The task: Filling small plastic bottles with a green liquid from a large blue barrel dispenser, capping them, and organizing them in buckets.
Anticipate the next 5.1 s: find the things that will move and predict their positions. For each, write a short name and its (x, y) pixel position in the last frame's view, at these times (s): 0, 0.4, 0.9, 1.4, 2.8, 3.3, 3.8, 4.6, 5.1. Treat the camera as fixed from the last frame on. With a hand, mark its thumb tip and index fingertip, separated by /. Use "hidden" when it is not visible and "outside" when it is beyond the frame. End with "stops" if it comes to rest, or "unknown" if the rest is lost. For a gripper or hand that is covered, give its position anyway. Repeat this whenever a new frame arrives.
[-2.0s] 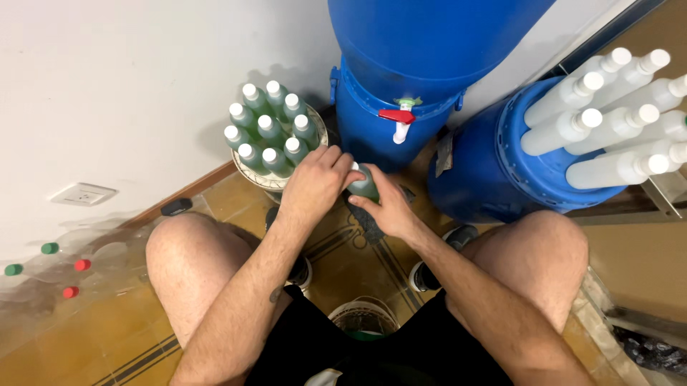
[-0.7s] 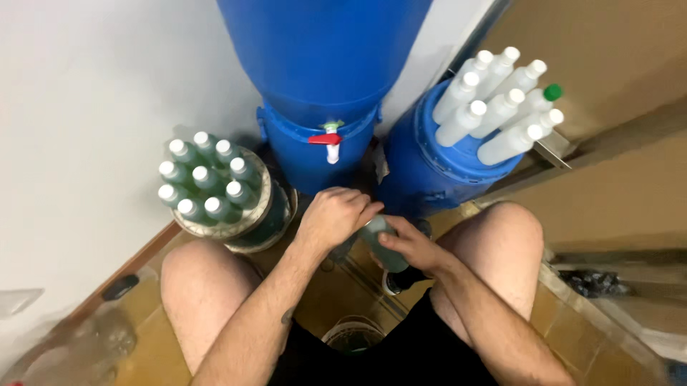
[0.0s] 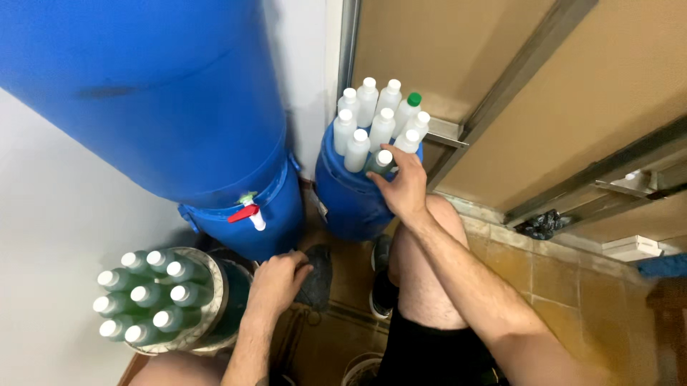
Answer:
small plastic bottle: (406, 145) (401, 152) (332, 247) (286, 249) (273, 234) (282, 236) (276, 230) (272, 237) (273, 236)
red tap handle: (244, 213) (244, 213) (244, 213) (244, 213) (239, 207) (250, 209) (249, 209) (263, 215) (263, 215)
white bottle cap: (412, 135) (410, 137) (337, 226) (281, 234) hidden hidden (302, 247) stops
left hand: (307, 268)/(307, 266) (306, 274)/(304, 273) (344, 281)/(321, 230) (307, 260)/(283, 240) (252, 212)/(228, 203) (259, 210)/(255, 233) (252, 213)/(274, 244) (252, 240)/(265, 244) (252, 239)/(265, 243)
right hand: (369, 176)/(382, 144) (402, 142)/(413, 126) (323, 237)/(332, 218) (295, 240)/(275, 205) (282, 245)/(277, 235) (283, 249)/(278, 240) (287, 244)/(280, 237) (286, 239)/(279, 234) (285, 238)/(278, 233)

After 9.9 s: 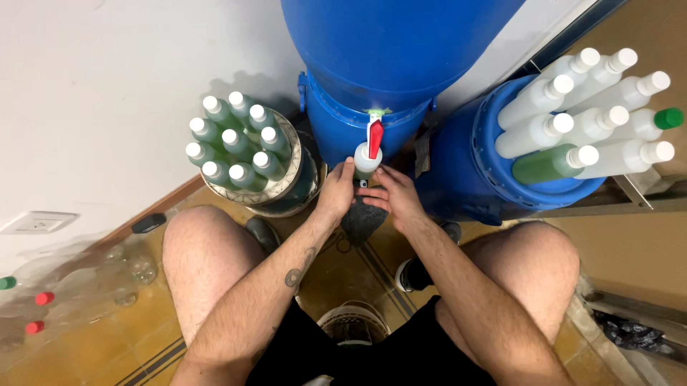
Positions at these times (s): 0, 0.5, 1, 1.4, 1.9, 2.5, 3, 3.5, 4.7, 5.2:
small plastic bottle: (367, 162) (368, 161) (367, 161) (368, 162) (368, 161) (366, 158) (366, 159) (365, 161) (374, 177) (362, 192)
red tap handle: (376, 137) (376, 137) (376, 137) (376, 137) (376, 137) (377, 137) (374, 136) (369, 134) (367, 124) (367, 124)
white bottle cap: hidden hidden hidden hidden hidden hidden hidden hidden (406, 167) (372, 186)
left hand: (352, 157)/(356, 167) (350, 156)/(355, 164) (352, 157)/(357, 165) (352, 158)/(357, 165) (354, 156)/(357, 164) (392, 160)/(377, 124) (380, 156)/(371, 134) (364, 150)/(364, 137) (381, 195)/(383, 161) (376, 203)/(374, 179)
right hand: (376, 168)/(375, 163) (375, 166)/(375, 163) (375, 167)/(374, 163) (374, 167)/(372, 162) (376, 167)/(373, 163) (377, 163)/(371, 160) (375, 164)/(370, 160) (373, 163)/(368, 159) (395, 156)/(393, 140) (356, 182)/(350, 167)

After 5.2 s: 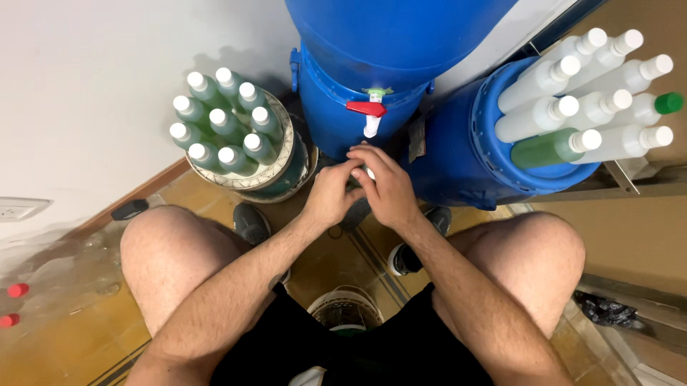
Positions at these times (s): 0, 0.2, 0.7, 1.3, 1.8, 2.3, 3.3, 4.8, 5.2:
small plastic bottle: (357, 179) (356, 176) (353, 177) (352, 178) (353, 181) (349, 171) (576, 211) (583, 162) (583, 162)
small plastic bottle: (620, 143) (620, 143) (620, 143) (620, 143) (620, 143) (620, 143) (620, 143) (419, 211) (362, 190)
white bottle cap: (369, 173) (365, 169) (364, 172) (362, 174) (360, 177) (359, 163) (605, 205) (621, 155) (621, 155)
white bottle cap: (662, 136) (662, 136) (662, 136) (662, 136) (662, 136) (662, 136) (662, 136) (440, 199) (368, 176)
left hand: (371, 191)/(370, 165) (370, 190)/(369, 160) (364, 193)/(366, 161) (363, 195)/(364, 160) (360, 197)/(361, 161) (358, 191)/(355, 156) (374, 234)/(385, 218) (394, 233)/(402, 165) (375, 205)/(364, 176)
right hand: (353, 169)/(347, 153) (356, 169)/(345, 145) (353, 177)/(350, 153) (361, 186)/(353, 162) (365, 182)/(355, 174) (368, 177)/(386, 200) (586, 199)/(600, 198) (410, 204)/(444, 201) (393, 183)/(368, 158)

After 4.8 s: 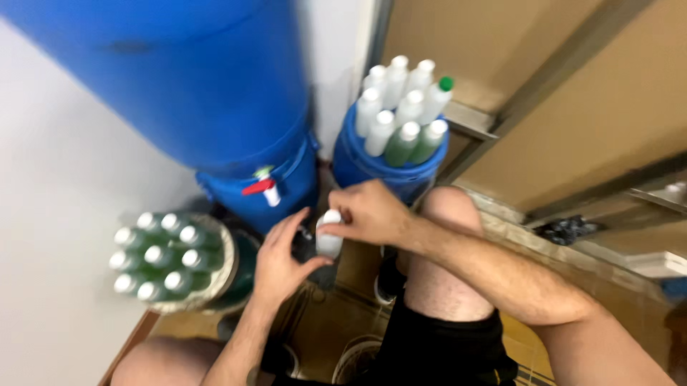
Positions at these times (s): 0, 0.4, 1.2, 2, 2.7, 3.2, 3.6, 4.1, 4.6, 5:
small plastic bottle: (330, 234) (295, 244) (282, 232) (286, 215) (286, 209) (292, 208) (281, 212) stops
red tap handle: (259, 187) (259, 187) (259, 187) (259, 187) (265, 181) (270, 185) (276, 190) stops
white bottle cap: (333, 217) (290, 231) (255, 223) hidden hidden hidden hidden hidden hidden hidden
left hand: (332, 262)/(307, 209) (310, 249)/(292, 233) (263, 220)/(242, 200) (226, 209)/(232, 200) (273, 186)/(262, 199) (280, 189)/(272, 207) (258, 229)/(264, 239) (266, 217)/(289, 232) stops
right hand: (320, 232)/(344, 216) (309, 225)/(277, 217) (283, 255)/(273, 223) (280, 235)/(283, 204) (289, 202)/(285, 205) (291, 201)/(289, 203) (286, 196)/(290, 200) (289, 222)/(291, 203) (483, 239)/(465, 234) (461, 274)/(459, 266)

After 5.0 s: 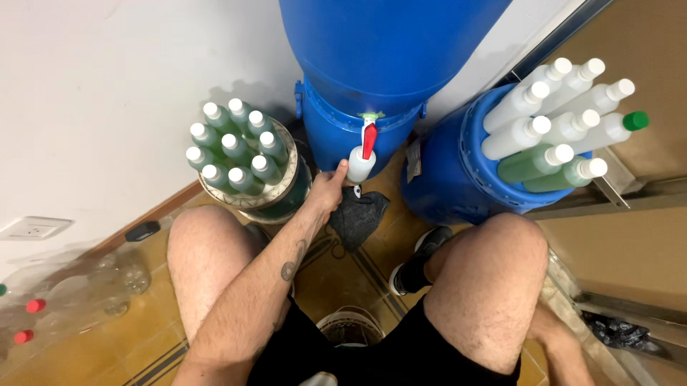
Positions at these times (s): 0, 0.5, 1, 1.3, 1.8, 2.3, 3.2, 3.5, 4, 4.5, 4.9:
right hand: (494, 313)/(496, 304) (449, 318)/(451, 308) (461, 319)/(460, 309) (526, 331)/(503, 312) (519, 298)/(517, 297) (574, 252)/(579, 253) (375, 155)/(369, 164) (376, 148)/(365, 156) stops

